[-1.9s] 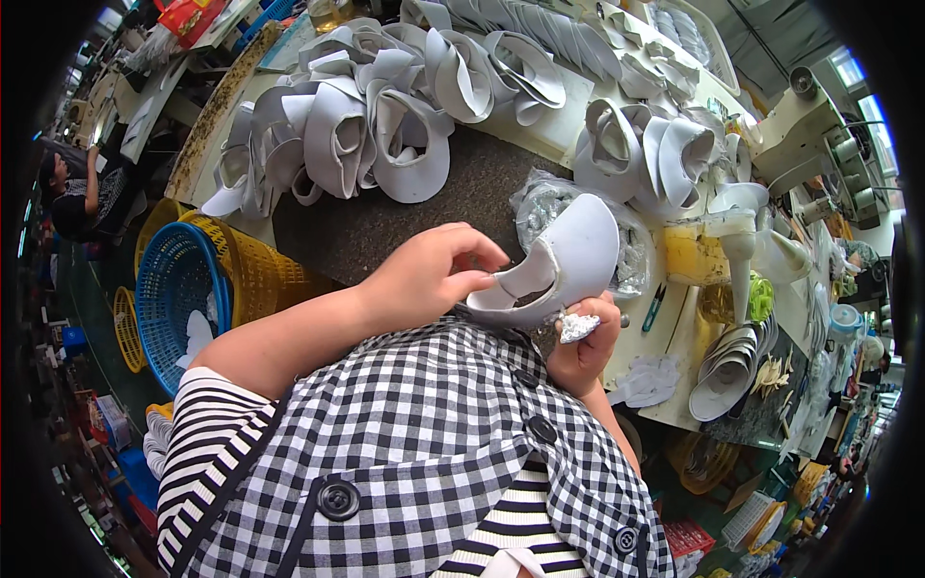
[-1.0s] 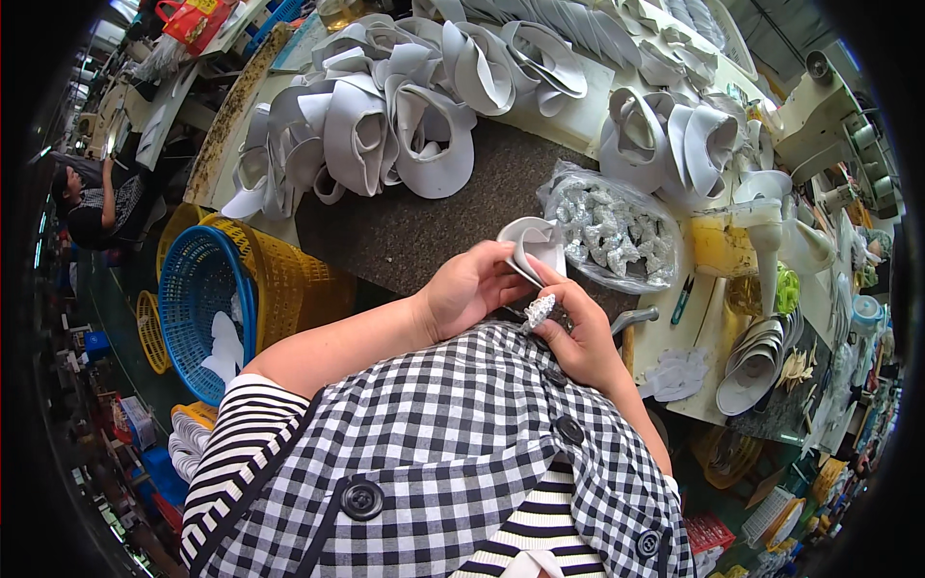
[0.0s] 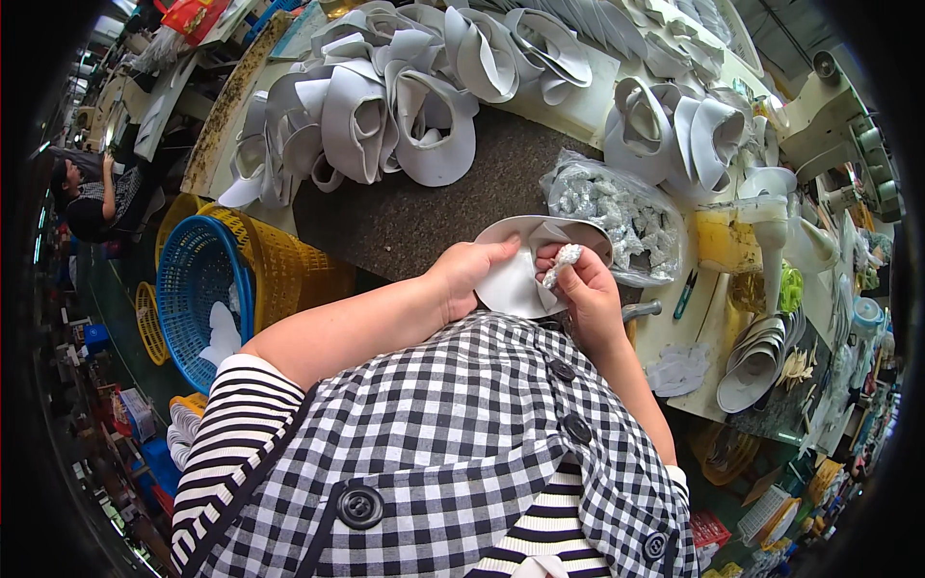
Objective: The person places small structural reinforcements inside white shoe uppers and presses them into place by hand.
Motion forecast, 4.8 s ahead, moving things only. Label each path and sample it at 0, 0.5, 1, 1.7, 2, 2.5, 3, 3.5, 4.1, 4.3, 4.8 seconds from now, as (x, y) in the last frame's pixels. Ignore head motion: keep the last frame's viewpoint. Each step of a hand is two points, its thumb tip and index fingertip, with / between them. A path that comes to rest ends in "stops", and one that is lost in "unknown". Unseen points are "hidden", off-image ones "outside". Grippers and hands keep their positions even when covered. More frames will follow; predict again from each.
white shoe upper: (532, 260) (548, 266) (547, 267) (557, 267) (558, 263) (560, 263) (556, 261) (559, 258) (562, 258) (563, 258) (554, 268)
left hand: (519, 235)/(527, 250) (530, 280)/(534, 264) (528, 280)/(532, 266) (536, 281)/(534, 268) (535, 281)/(531, 270) (543, 271)/(539, 261) (547, 264)/(542, 255) (542, 265)/(538, 261) (547, 263)/(541, 261) (548, 265)/(542, 261) (537, 278)/(540, 265)
right hand: (560, 263)/(551, 250) (556, 274)/(552, 269) (556, 267)/(548, 257) (554, 271)/(547, 263) (549, 271)/(544, 264) (554, 275)/(549, 269) (558, 267)/(554, 256) (558, 273)/(556, 260) (565, 269)/(562, 259) (564, 269)/(560, 259) (552, 269)/(547, 262)

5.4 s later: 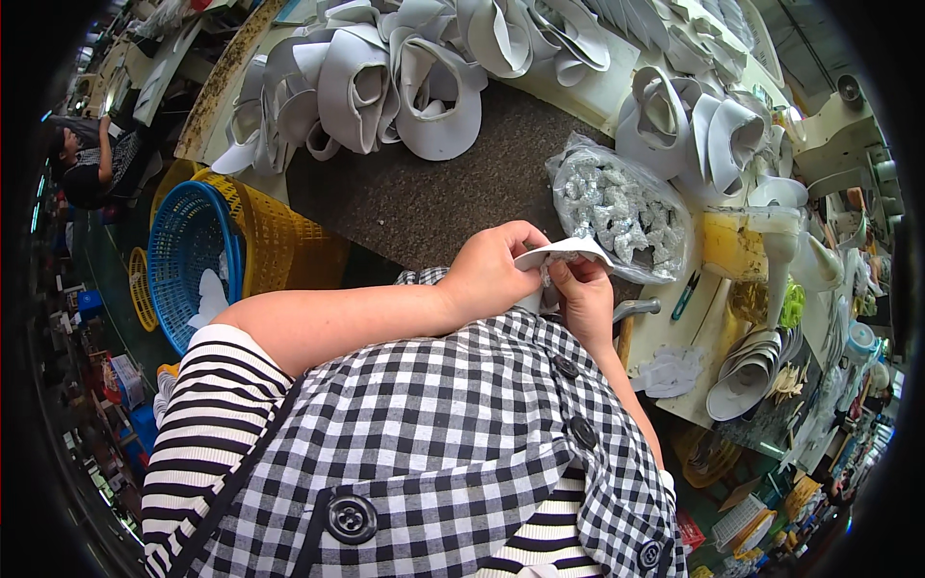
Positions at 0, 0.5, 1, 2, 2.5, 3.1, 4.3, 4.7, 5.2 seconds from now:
white shoe upper: (558, 257) (563, 258) (602, 214) (573, 217) (566, 217) (562, 221) (532, 204) (489, 208) (495, 211)
wooden-handled hammer: (626, 328) (626, 328) (626, 328) (626, 328) (626, 328) (626, 328) (626, 328) (628, 330) (533, 277)
left hand: (537, 273)/(544, 254) (537, 280)/(542, 260) (547, 258)/(594, 235) (557, 239)/(549, 205) (554, 250)/(553, 224) (551, 245)/(550, 221) (521, 240)/(517, 214) (474, 226)/(465, 220) (472, 229)/(463, 225)
right hand: (553, 263)/(554, 251) (556, 262)/(552, 255) (657, 277)/(605, 215) (572, 259)/(574, 233) (572, 259)/(572, 235) (573, 250)/(571, 231) (578, 281)/(606, 250) (614, 343)/(637, 325) (523, 267)/(526, 248)

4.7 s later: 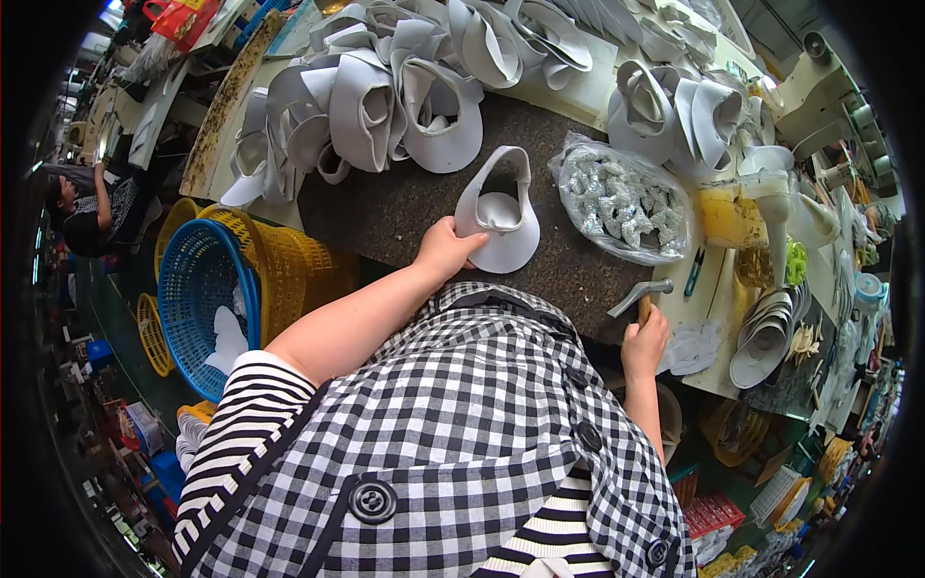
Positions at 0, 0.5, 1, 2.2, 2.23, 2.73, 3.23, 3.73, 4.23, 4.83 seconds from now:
white shoe upper: (497, 214) (503, 215) (502, 211) (594, 240) (595, 240) (644, 229) (639, 238) (646, 228) (640, 256) (616, 237)
wooden-handled hammer: (643, 311) (551, 269) (551, 243) (685, 307) stops
left hand: (486, 232)/(475, 228) (483, 235)/(474, 233) (485, 241)/(467, 241) (582, 287)/(602, 223) (586, 287)/(607, 220) (604, 265)/(609, 247) (601, 268)/(604, 262) (572, 223)/(571, 228) (569, 254)/(584, 239) (598, 233)/(604, 214)
right hand: (632, 326)/(651, 305) (538, 263)/(538, 245) (551, 260)/(553, 248) (610, 259)/(592, 251) (614, 253)/(595, 251) (631, 257)/(620, 248) (618, 273)/(614, 261) (655, 257)/(647, 240) (666, 278)/(661, 266) (644, 261)/(645, 246)

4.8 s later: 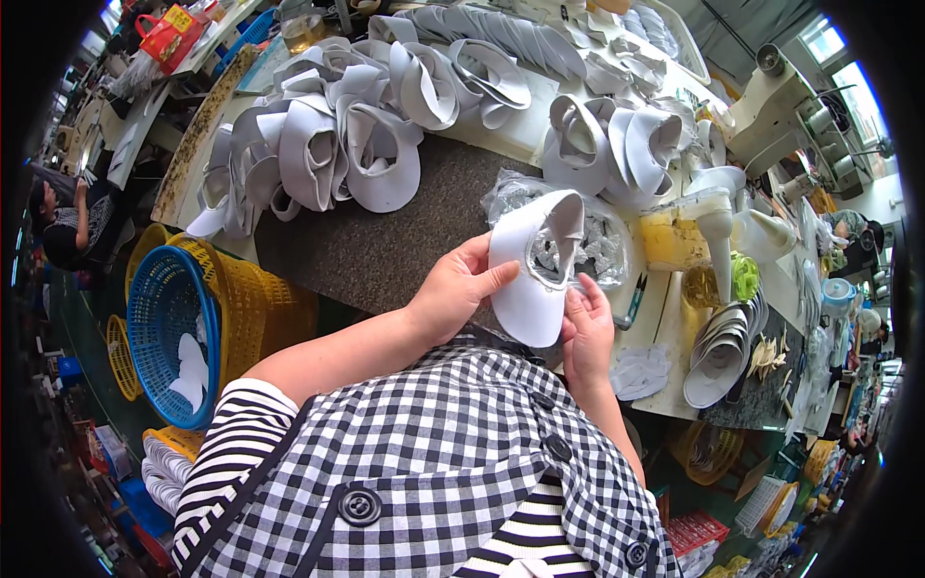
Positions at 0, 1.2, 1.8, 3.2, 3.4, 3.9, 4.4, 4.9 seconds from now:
white shoe upper: (535, 267) (518, 285) (517, 286) (552, 273) (560, 269) (573, 240) (599, 231) (585, 282)
left hand: (515, 264)/(524, 246) (518, 288)/(522, 273) (520, 287)/(523, 272) (547, 204)/(575, 223) (562, 216)/(577, 212) (581, 223)/(585, 215) (600, 265)/(608, 248) (590, 293)/(598, 269)
right hand: (573, 290)/(578, 276) (533, 305)/(536, 289) (534, 301)/(539, 291) (602, 279)/(574, 272) (611, 282)/(583, 271) (601, 256)/(604, 242) (622, 263)/(635, 252) (661, 261)/(639, 266)

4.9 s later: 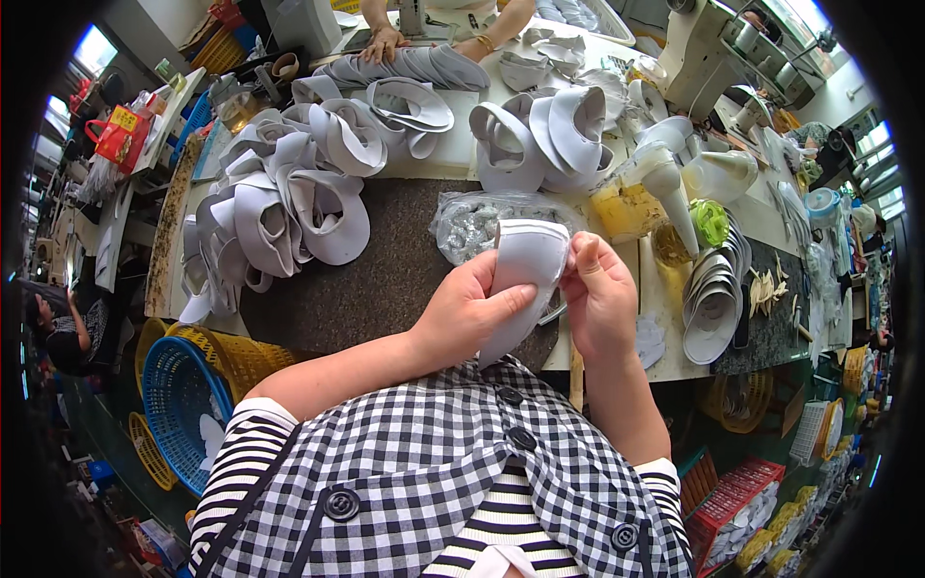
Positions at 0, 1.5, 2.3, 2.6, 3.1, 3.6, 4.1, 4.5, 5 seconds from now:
white shoe upper: (525, 282) (511, 271) (511, 249) (503, 264) (503, 279) (529, 238) (515, 121) (514, 115) (517, 112)
left hand: (530, 291)/(537, 265) (450, 215)/(481, 218) (489, 274)/(485, 246) (490, 290)/(487, 268) (481, 271)/(481, 266) (505, 262)/(493, 227) (506, 139)/(482, 116) (499, 136)/(463, 99) (504, 280)/(521, 269)
right hand: (595, 240)/(576, 251) (555, 316)/(537, 282) (542, 285)/(533, 273) (537, 293)/(524, 276) (536, 287)/(541, 272) (560, 257)/(575, 235) (571, 280)/(574, 269) (547, 280)/(548, 275) (531, 278)/(537, 266)

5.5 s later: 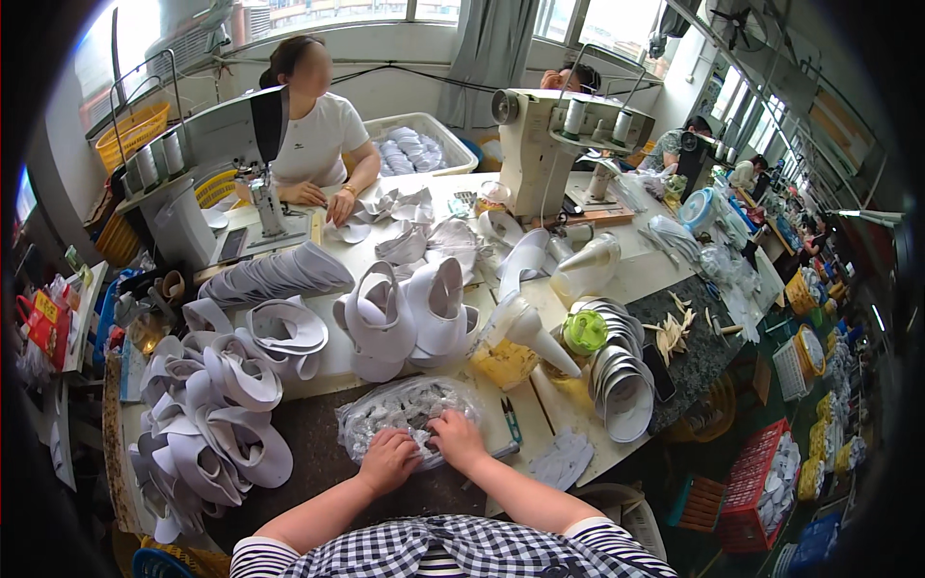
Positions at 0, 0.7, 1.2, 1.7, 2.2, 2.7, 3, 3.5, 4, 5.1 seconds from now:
left hand: (418, 461)/(417, 447) (420, 458)/(417, 453) (426, 460)/(421, 451) (442, 463)/(440, 438) (414, 519)/(415, 491) (368, 544)/(367, 522) (363, 551)/(366, 530) (365, 540)/(373, 522) (374, 544)/(377, 534) (428, 534)/(419, 483)
right hand: (431, 439)/(433, 426) (428, 441)/(430, 435) (437, 430)/(435, 426) (445, 441)/(433, 443) (424, 491)/(405, 494) (383, 520)/(370, 522) (376, 528)/(359, 525) (381, 522)/(359, 516) (390, 539)/(363, 522) (511, 569)/(505, 571)

